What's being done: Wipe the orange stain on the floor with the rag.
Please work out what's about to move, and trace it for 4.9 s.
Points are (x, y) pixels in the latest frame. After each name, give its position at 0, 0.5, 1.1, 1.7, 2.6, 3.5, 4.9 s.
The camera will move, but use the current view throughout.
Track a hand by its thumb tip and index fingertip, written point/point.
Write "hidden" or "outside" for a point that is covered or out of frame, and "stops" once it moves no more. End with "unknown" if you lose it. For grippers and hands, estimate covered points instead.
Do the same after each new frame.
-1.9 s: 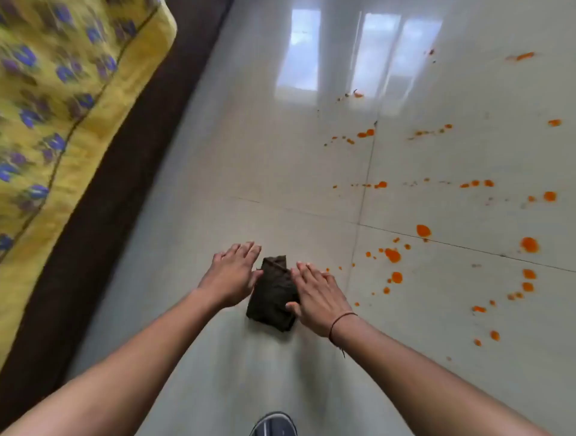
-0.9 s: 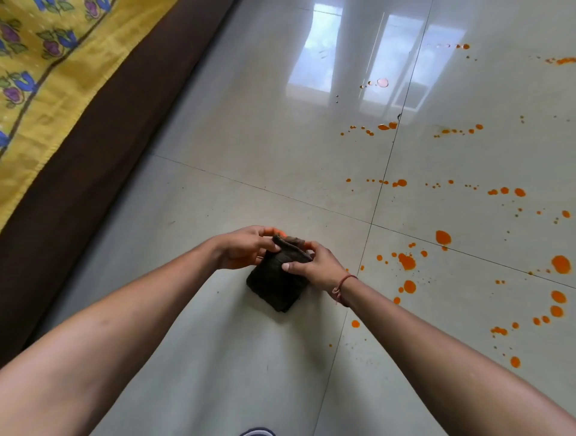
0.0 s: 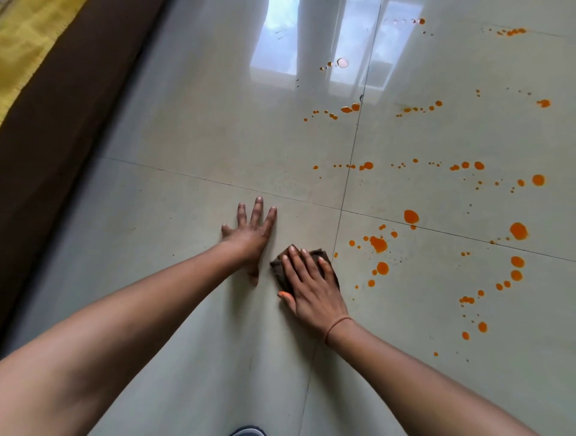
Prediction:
dark brown folded rag: (302, 274) (330, 293) (359, 241) (362, 279) (376, 237) (404, 223) (474, 323)
left hand: (256, 285)/(269, 206) (278, 281)/(272, 204) (285, 279)/(296, 204) (294, 286)/(297, 204) (295, 285)/(297, 203) (349, 269)/(356, 195) (396, 279)/(431, 223)
right hand: (284, 292)/(290, 261) (321, 314)/(320, 279) (340, 248)/(353, 222) (354, 296)/(353, 261) (357, 241)/(369, 215) (385, 224)/(399, 202) (454, 319)/(474, 297)

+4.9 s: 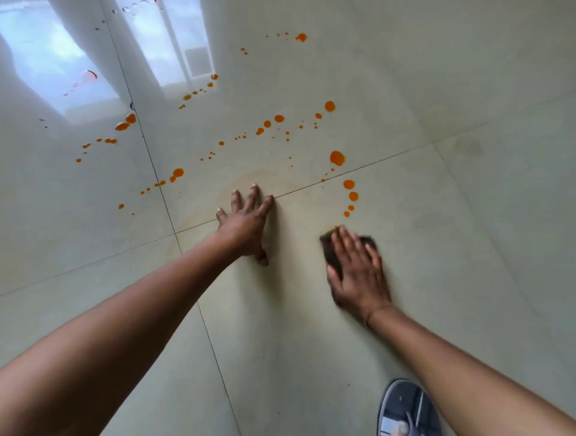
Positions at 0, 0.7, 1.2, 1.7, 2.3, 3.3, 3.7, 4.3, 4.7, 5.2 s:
dark brown folded rag: (347, 257) (317, 264) (362, 231) (346, 205) (346, 200) (338, 214) (360, 206) (321, 171) (284, 185) (239, 239)
left hand: (265, 265)/(267, 193) (265, 265)/(268, 194) (269, 265)/(269, 192) (268, 264)/(270, 190) (266, 264)/(270, 190) (270, 260)/(274, 181) (289, 244)/(284, 175) (298, 245)/(256, 183) (260, 250)/(208, 194) (201, 276)/(135, 225)
right hand: (329, 266)/(337, 235) (307, 285)/(306, 248) (346, 239)/(351, 210) (324, 209)/(335, 187) (332, 210)/(327, 184) (335, 229)/(325, 201) (351, 221)/(344, 191) (307, 182)/(310, 155) (273, 201)/(271, 171) (244, 267)/(224, 237)

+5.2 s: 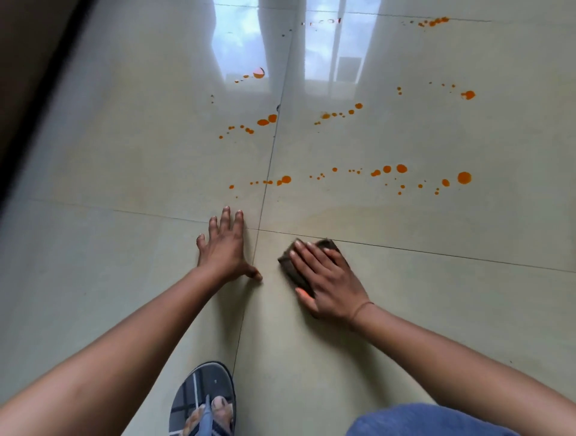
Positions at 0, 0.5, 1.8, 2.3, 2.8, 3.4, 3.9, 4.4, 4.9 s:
dark brown folded rag: (308, 264) (303, 232) (266, 184) (256, 217) (310, 186) (324, 238) (342, 196) (351, 185) (362, 199)
left hand: (261, 277)/(236, 208) (258, 279)/(231, 207) (258, 278)/(225, 208) (258, 275)/(203, 221) (252, 269)/(211, 215) (273, 223)/(306, 164) (276, 225)/(311, 161) (277, 221)/(311, 160) (278, 219)/(312, 160)
right hand: (300, 291)/(296, 255) (291, 249)/(291, 218) (251, 198)/(256, 169) (257, 237)/(243, 211) (290, 192)/(302, 166) (311, 252)/(317, 218) (327, 205)/(335, 178) (332, 192)/(344, 168) (350, 213)/(350, 184)

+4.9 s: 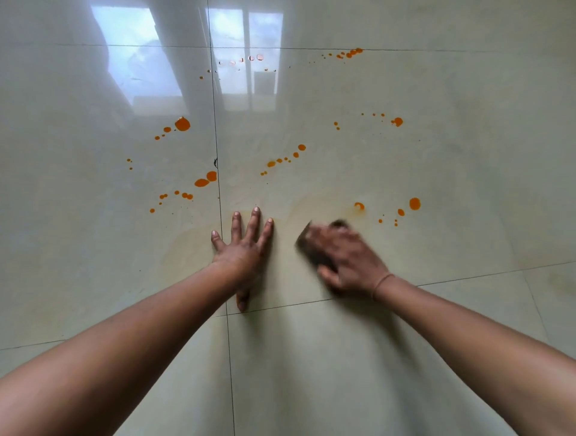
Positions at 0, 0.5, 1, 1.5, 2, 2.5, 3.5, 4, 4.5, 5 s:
dark brown folded rag: (328, 246) (348, 235) (348, 261) (384, 240) (402, 226) (392, 225) (380, 227) (279, 213) (225, 271) (239, 273)
left hand: (245, 294)/(266, 216) (286, 266)/(293, 191) (295, 273)/(304, 193) (290, 254)/(305, 189) (332, 265)/(345, 186) (339, 262)/(351, 182) (309, 261)/(295, 213) (191, 265)/(149, 212) (177, 273)/(121, 218) (170, 283)/(122, 217)
right hand: (320, 265)/(311, 231) (329, 244)/(340, 215) (333, 274)/(338, 239) (365, 248)/(376, 219) (380, 228)/(397, 204) (375, 234)/(386, 205) (359, 227)/(376, 202) (259, 221)/(270, 189) (215, 292)/(211, 253) (227, 290)/(219, 249)

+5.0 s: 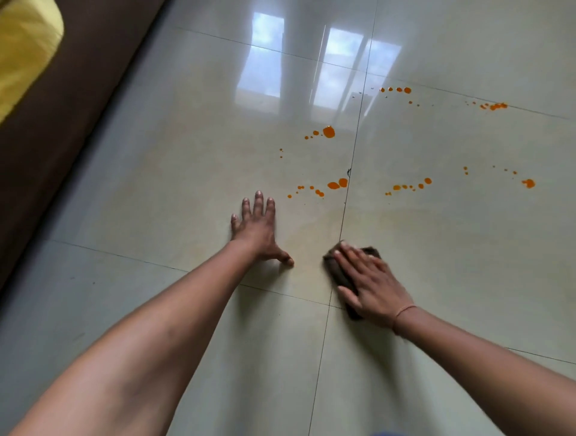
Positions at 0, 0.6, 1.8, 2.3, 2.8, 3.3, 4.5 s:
dark brown folded rag: (353, 274) (305, 231) (310, 246) (317, 235) (338, 240) (354, 216) (304, 174)
left hand: (292, 261)/(268, 195) (278, 256)/(261, 181) (269, 250)/(264, 181) (277, 250)/(263, 179) (273, 245)/(300, 179) (276, 242)/(274, 172) (281, 244)/(274, 168)
right hand: (340, 285)/(339, 248) (289, 238)/(293, 210) (298, 259)/(296, 229) (301, 246)/(306, 216) (327, 255)/(327, 224) (343, 226)/(344, 198) (293, 189)/(283, 168)

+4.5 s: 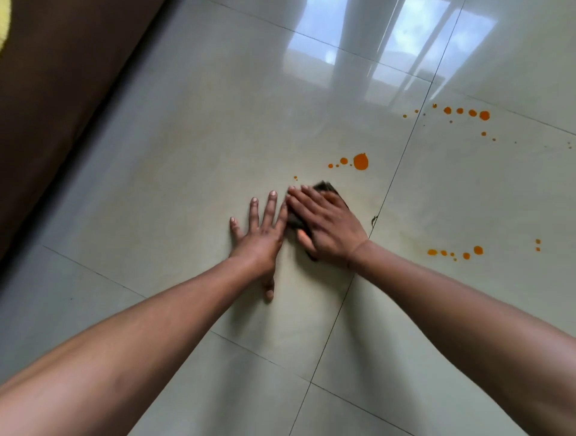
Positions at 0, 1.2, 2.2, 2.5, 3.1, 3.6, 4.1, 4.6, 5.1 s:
dark brown folded rag: (317, 213) (338, 208) (337, 178) (367, 147) (352, 209) (397, 185) (378, 227) (429, 271) (472, 280)
left hand: (270, 297)/(282, 200) (283, 272)/(282, 188) (302, 234)/(296, 148) (299, 232)/(297, 148) (304, 233)/(298, 146) (303, 233)/(298, 147) (303, 225)/(340, 155) (376, 264)/(405, 184) (376, 261)/(410, 182)
right hand: (299, 231)/(293, 199) (327, 219)/(327, 184) (319, 184)/(329, 151) (343, 147)/(364, 119) (338, 225)/(340, 187) (377, 185)/(397, 157) (357, 231)/(379, 202) (409, 279)/(422, 242) (453, 286)/(470, 251)

